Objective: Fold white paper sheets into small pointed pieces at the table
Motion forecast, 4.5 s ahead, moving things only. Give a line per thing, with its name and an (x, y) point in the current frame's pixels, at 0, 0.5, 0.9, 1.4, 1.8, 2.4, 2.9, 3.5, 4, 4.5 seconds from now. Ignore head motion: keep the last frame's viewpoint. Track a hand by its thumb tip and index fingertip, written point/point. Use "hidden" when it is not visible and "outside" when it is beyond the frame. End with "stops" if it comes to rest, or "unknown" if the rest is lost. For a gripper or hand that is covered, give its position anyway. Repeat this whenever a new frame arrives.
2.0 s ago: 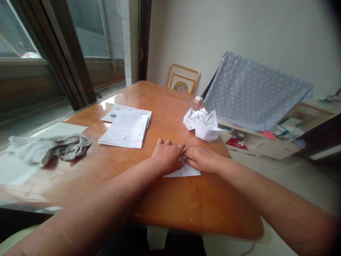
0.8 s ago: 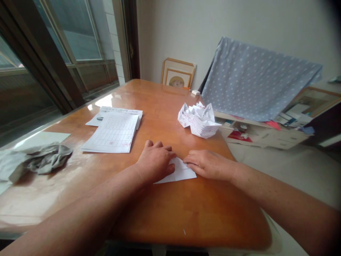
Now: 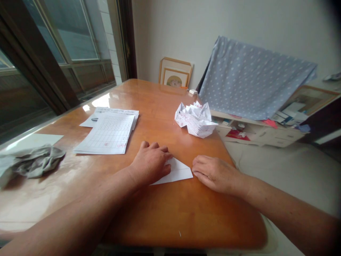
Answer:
white paper sheet folded to a point: (174, 170) (171, 170) (166, 169) (165, 165) (165, 167) (168, 166) (169, 166) stops
left hand: (169, 166)/(174, 160) (168, 165)/(172, 154) (158, 149)/(156, 145) (156, 152)/(164, 143) (161, 153)/(166, 149) (161, 163)/(169, 164) (159, 169)/(170, 168) (160, 170)/(169, 169) (160, 173)/(170, 169) (164, 176)/(171, 169)
right hand: (197, 173)/(196, 177) (182, 159)/(180, 161) (170, 164)/(167, 162) (172, 163)/(167, 158) (170, 164)/(166, 162) (178, 163)/(173, 160) (178, 163)/(174, 161) (179, 163)/(174, 160) (179, 163)/(174, 160) (179, 161)/(174, 157)

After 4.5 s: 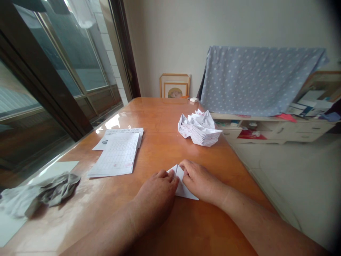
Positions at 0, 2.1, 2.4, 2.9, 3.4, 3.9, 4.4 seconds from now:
left hand: (172, 195)/(179, 185) (197, 210)/(182, 178) (197, 209)/(182, 179) (198, 211)/(186, 187) stops
right hand: (187, 175)/(181, 172) (179, 168)/(180, 169) (178, 169)/(180, 169) (176, 169)/(182, 169) (172, 172)/(185, 167) (171, 172)/(182, 162) (169, 174)/(177, 163)

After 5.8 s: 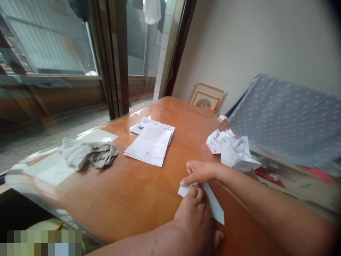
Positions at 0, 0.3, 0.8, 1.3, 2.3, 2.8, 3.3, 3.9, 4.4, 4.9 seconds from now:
white paper sheet folded to a point: (204, 198) (204, 197) (205, 195) (207, 195) (209, 198) (209, 198) (207, 199) (199, 194) (197, 197) (212, 196)
left hand: (220, 235)/(209, 210) (222, 235)/(209, 209) (226, 236)/(211, 197) (212, 202)/(205, 201) (211, 203)/(205, 202) (214, 205)/(207, 202) (209, 199)/(209, 190) (195, 187)/(193, 179) (196, 189)/(197, 182) (217, 180)/(208, 180)
right hand: (183, 185)/(192, 177) (185, 184)/(194, 177) (206, 179)/(207, 180) (213, 182)/(213, 180) (208, 184)/(207, 179) (207, 183)/(206, 178) (207, 187)/(207, 183) (208, 187)/(208, 182) (207, 194)/(207, 183) (224, 182)/(221, 178)

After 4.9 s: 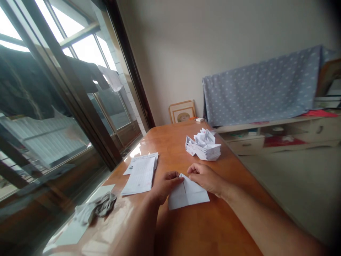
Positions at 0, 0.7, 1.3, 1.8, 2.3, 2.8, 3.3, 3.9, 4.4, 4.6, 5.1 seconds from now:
white paper sheet folded to a point: (186, 193) (191, 197) (192, 202) (194, 197) (198, 188) (200, 187) (195, 195) (190, 200) (191, 201) (190, 200) (178, 190)
left hand: (184, 179)/(181, 182) (185, 180)/(183, 184) (186, 181)/(184, 185) (185, 183)/(181, 188) (184, 185)/(182, 189) (180, 191)/(184, 189) (185, 181)/(183, 182) (185, 179)/(183, 182) (187, 178)/(183, 182) (186, 176)/(182, 180) (174, 171)/(171, 174)
right hand: (190, 177)/(189, 175) (188, 177)/(188, 180) (189, 178)/(189, 182) (191, 175)/(191, 179) (195, 168)/(198, 171) (197, 167)/(199, 171) (192, 174)/(193, 177) (189, 180)/(190, 184) (189, 180)/(192, 184) (191, 181)/(192, 184) (195, 181)/(194, 184)

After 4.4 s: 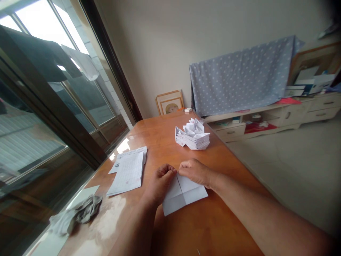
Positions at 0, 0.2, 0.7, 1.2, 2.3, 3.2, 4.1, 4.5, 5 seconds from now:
white paper sheet folded to a point: (182, 193) (181, 192) (169, 185) (172, 186) (182, 185) stops
left hand: (177, 171)/(174, 175) (176, 170)/(173, 174) (163, 165)/(160, 169) (168, 166)/(164, 172) (173, 185)/(183, 185) (180, 196)/(182, 184) (182, 200)/(181, 183) (181, 201)/(182, 184) (177, 184)/(182, 184)
right hand: (180, 173)/(183, 176) (181, 173)/(183, 176) (185, 173)/(185, 175) (182, 169)/(184, 173) (200, 192)/(189, 179) (200, 190)/(192, 184) (202, 189)/(195, 186) (197, 180)/(199, 184) (189, 181)/(190, 179)

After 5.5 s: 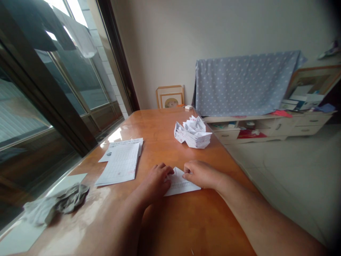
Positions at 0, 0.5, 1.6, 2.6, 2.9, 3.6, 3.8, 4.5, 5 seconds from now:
left hand: (166, 182)/(174, 176) (169, 184)/(175, 186) (169, 184)/(176, 182) (179, 182)/(175, 181) (172, 185)/(169, 181) (167, 184)/(172, 183) (173, 186)/(176, 185) (173, 186)/(175, 183) (171, 185)/(170, 173)
right hand: (185, 176)/(188, 176) (186, 175)/(188, 176) (194, 192)/(196, 190) (185, 183)/(193, 184) (185, 184)/(192, 183) (186, 184)/(191, 183) (183, 183)/(190, 182) (201, 181)/(205, 178) (194, 179)/(193, 177)

